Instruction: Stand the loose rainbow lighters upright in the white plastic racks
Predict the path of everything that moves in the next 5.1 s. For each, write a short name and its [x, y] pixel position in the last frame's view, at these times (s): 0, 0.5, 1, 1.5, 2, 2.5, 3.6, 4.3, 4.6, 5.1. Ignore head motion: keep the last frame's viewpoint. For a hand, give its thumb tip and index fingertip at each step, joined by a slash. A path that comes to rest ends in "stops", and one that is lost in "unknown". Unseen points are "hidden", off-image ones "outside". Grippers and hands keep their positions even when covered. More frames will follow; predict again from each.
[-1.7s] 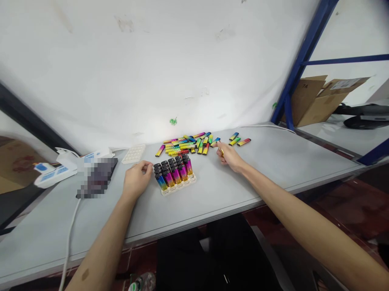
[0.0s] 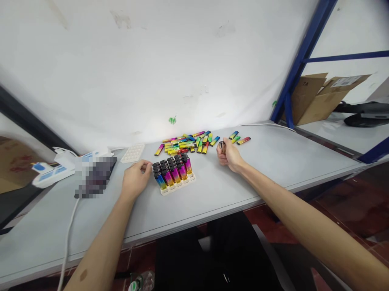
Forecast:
silver and gold lighter: [222, 147] [200, 158] [190, 169] [191, 168] [190, 171] stops
red and gold lighter: [244, 141] [244, 141] [244, 141] [244, 141] [244, 141] [244, 141] [244, 141] [244, 141] [240, 146] [227, 135]
blue and gold lighter: [234, 135] [234, 135] [234, 135] [234, 135] [234, 135] [229, 138] [191, 138] hidden hidden hidden
left hand: [150, 165]/[152, 166] [150, 165]/[152, 166] [151, 165]/[153, 166] [150, 166]/[152, 166] [150, 166]/[152, 166] [151, 167]/[154, 167] [182, 140]/[184, 142] [155, 149]/[157, 149] [152, 157]/[153, 158] [155, 158]/[155, 159]
right hand: [221, 138]/[221, 151] [201, 157]/[201, 158] [194, 169]/[192, 161] [194, 167]/[191, 163] [205, 152]/[202, 145] [225, 139]/[227, 136] [190, 141]/[193, 140] [234, 133]/[238, 136] [239, 144]/[245, 143] [225, 131]/[222, 129]

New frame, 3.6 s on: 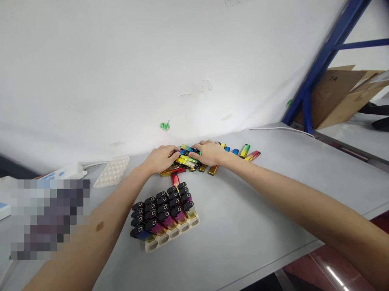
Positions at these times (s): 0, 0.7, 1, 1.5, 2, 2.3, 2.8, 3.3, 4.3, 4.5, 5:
red and gold lighter: [252, 156] [252, 156] [254, 160] [246, 157] [232, 167] [232, 168] [237, 166] [216, 185] [141, 241] [145, 244] [145, 244]
left hand: [178, 152]/[180, 153] [143, 165]/[145, 163] [138, 177]/[140, 177] [143, 178]/[144, 177] [144, 178]/[144, 177] [143, 178]/[144, 177] [143, 179]/[143, 177] [143, 178]/[144, 177] [144, 181]/[145, 178] [144, 181]/[146, 178] [139, 180]/[143, 177]
right hand: [189, 153]/[192, 149] [244, 142]/[248, 144] [250, 155]/[257, 153] [239, 146]/[232, 140] [225, 152]/[232, 170] [227, 151]/[232, 172] [231, 152]/[237, 168] [211, 181]/[213, 181] [136, 255]/[145, 239] [155, 185]/[159, 181] [147, 178]/[149, 162]

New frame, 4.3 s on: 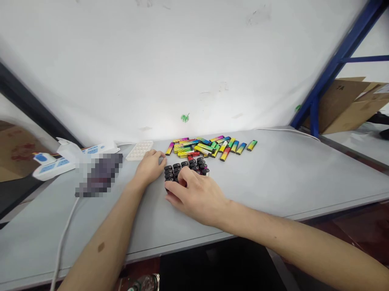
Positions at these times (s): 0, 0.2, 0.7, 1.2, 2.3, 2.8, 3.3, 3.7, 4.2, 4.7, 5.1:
magenta and gold lighter: [170, 148] [170, 148] [171, 147] [167, 151] [240, 150] [236, 150] [236, 151] [225, 156] [181, 189] [180, 190] [178, 190]
right hand: [168, 195]/[171, 190] [184, 150]/[184, 152] [167, 157]/[169, 146] [170, 157]/[167, 153] [238, 138]/[241, 155] [236, 140]/[238, 156] [235, 142]/[238, 156] [225, 148]/[225, 155] [184, 194]/[183, 184] [182, 177]/[184, 174] [223, 151]/[226, 152]

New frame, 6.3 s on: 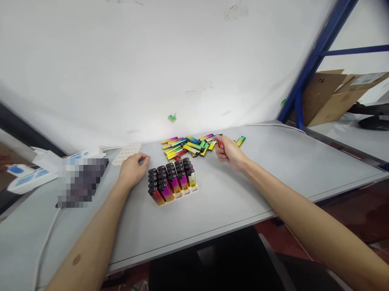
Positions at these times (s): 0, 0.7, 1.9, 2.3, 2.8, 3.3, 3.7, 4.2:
red and gold lighter: [219, 142] [220, 144] [214, 151] [207, 158] [176, 190] stops
right hand: [214, 135]/[218, 143] [218, 133]/[221, 147] [213, 139]/[209, 147] [203, 151]/[205, 155] [174, 192]/[174, 188] [177, 186]/[177, 181] [175, 189]/[175, 188] [234, 134]/[238, 136]

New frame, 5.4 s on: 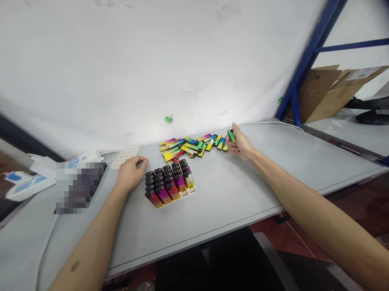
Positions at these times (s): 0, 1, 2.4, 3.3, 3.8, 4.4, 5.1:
green and gold lighter: [232, 137] [229, 139] [183, 187] stops
blue and gold lighter: [226, 146] [226, 146] [226, 146] [229, 144] [230, 141] [232, 137] [229, 139]
right hand: [230, 124]/[230, 138] [226, 132]/[230, 142] [185, 187]/[182, 184] [226, 142]/[232, 144] unknown

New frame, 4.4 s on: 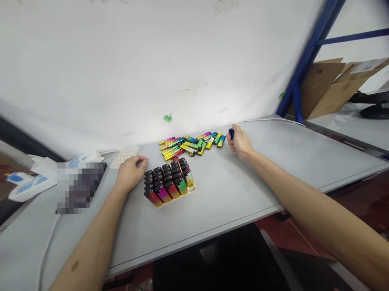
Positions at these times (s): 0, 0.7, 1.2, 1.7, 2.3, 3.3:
blue and gold lighter: [232, 135] [229, 137] [227, 141] [206, 159] [189, 182] [190, 183]
right hand: [231, 123]/[232, 137] [227, 131]/[230, 139] [224, 131]/[219, 138] [203, 152]/[203, 149] [190, 184]/[192, 179] [189, 201]/[182, 150]

